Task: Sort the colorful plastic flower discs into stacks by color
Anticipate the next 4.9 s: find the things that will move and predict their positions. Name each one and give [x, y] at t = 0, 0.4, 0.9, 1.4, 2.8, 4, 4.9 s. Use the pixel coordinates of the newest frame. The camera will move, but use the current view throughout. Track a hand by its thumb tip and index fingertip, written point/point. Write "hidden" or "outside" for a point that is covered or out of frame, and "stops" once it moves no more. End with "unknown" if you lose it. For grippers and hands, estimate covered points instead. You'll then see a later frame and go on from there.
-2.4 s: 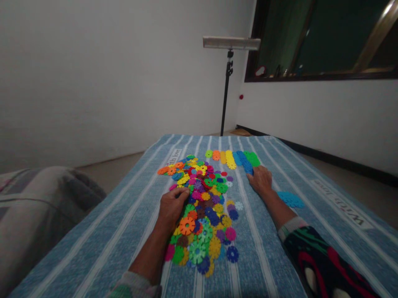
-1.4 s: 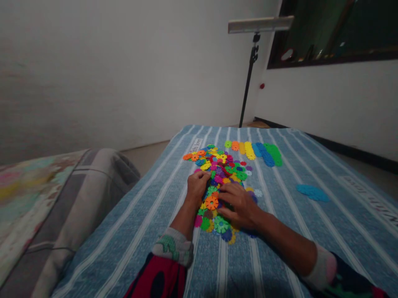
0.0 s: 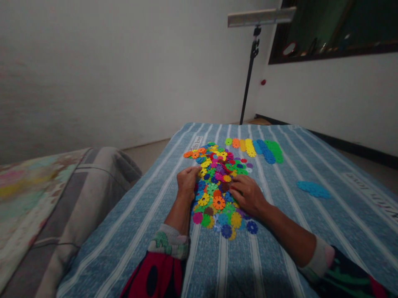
green flower disc: hidden hidden hidden [240, 190] [282, 157] stops
right hand: [231, 189]/[228, 190] [230, 192]/[229, 188] [240, 183]/[241, 185] [233, 197]/[235, 187] [282, 154]/[281, 156] [279, 162]/[281, 163] [232, 204]/[235, 195]

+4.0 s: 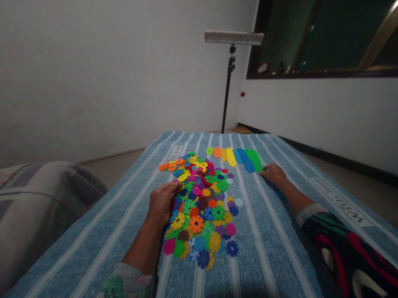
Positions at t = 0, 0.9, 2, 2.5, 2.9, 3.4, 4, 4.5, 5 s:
green flower disc: hidden [218, 214] [262, 169] [260, 169] [260, 169] hidden hidden hidden hidden
right hand: [259, 172]/[262, 172] [213, 225]/[216, 213] [259, 173]/[261, 165] [257, 173]/[260, 169] [258, 172]/[260, 170] [252, 177]/[253, 171] [206, 248]/[203, 229] [214, 241]/[212, 227] [218, 235]/[216, 232]

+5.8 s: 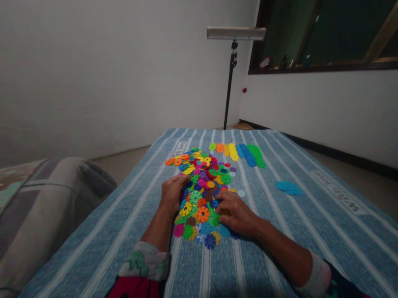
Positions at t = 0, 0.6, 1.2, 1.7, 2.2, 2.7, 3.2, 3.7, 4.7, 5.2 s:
green flower disc: [216, 214] [267, 154] [261, 153] [262, 156] [260, 156] [260, 156] hidden hidden hidden hidden
green flower disc: hidden hidden hidden hidden hidden hidden [232, 212] [258, 168] [262, 154] [262, 155]
right hand: [219, 220]/[216, 219] [270, 153]/[268, 156] [263, 155]/[260, 155] [266, 158]/[262, 157] [237, 193]/[235, 197] [236, 219]/[236, 221] [232, 219]/[230, 218] [258, 170]/[259, 170] [264, 157]/[262, 154] [264, 159]/[261, 156]

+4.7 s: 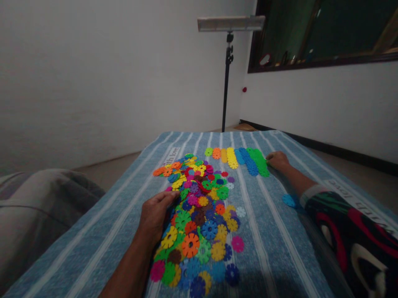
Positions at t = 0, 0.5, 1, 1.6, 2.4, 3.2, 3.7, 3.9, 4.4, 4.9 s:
green flower disc: [266, 160] [266, 161] [266, 163] [265, 168] hidden hidden hidden hidden hidden hidden
green flower disc: hidden hidden hidden hidden [223, 219] [223, 216] [262, 172] [274, 164] [267, 163] [266, 163]

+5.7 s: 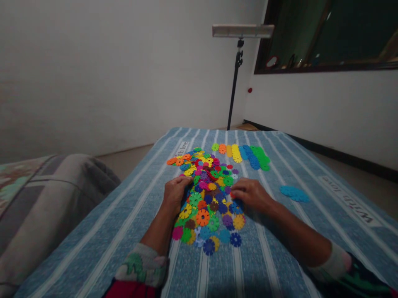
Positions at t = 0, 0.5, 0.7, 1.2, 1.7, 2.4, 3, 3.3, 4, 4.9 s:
green flower disc: hidden hidden hidden [214, 222] [267, 170] stops
large orange flower disc: [203, 218] [203, 218] [203, 218] [203, 218] [203, 218] [203, 218] [203, 218] [203, 218] [215, 223] hidden
right hand: [233, 192]/[230, 196] [208, 233]/[212, 220] [206, 234]/[211, 220] [213, 222]/[217, 221] [268, 168]/[269, 169] [267, 165]/[266, 165] [263, 170]/[266, 165] [241, 191]/[240, 189] [209, 227]/[214, 226] [204, 224]/[205, 220]

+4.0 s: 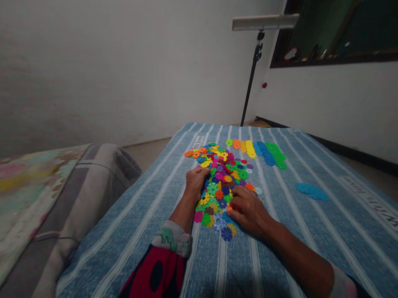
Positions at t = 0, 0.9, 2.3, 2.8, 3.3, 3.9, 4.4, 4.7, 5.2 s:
green flower disc: hidden hidden [244, 188] [284, 162] [282, 166] stops
green flower disc: hidden hidden hidden hidden hidden hidden [212, 205] [212, 205] [232, 186]
large orange flower disc: [231, 209] hidden [240, 207] stops
right hand: [225, 212]/[229, 212] [220, 209]/[221, 206] [244, 185]/[241, 189] [287, 160]/[283, 162] [285, 161]/[281, 161] [215, 204]/[217, 201] [212, 206]/[213, 204] [215, 204]/[215, 207] [235, 182]/[234, 188]

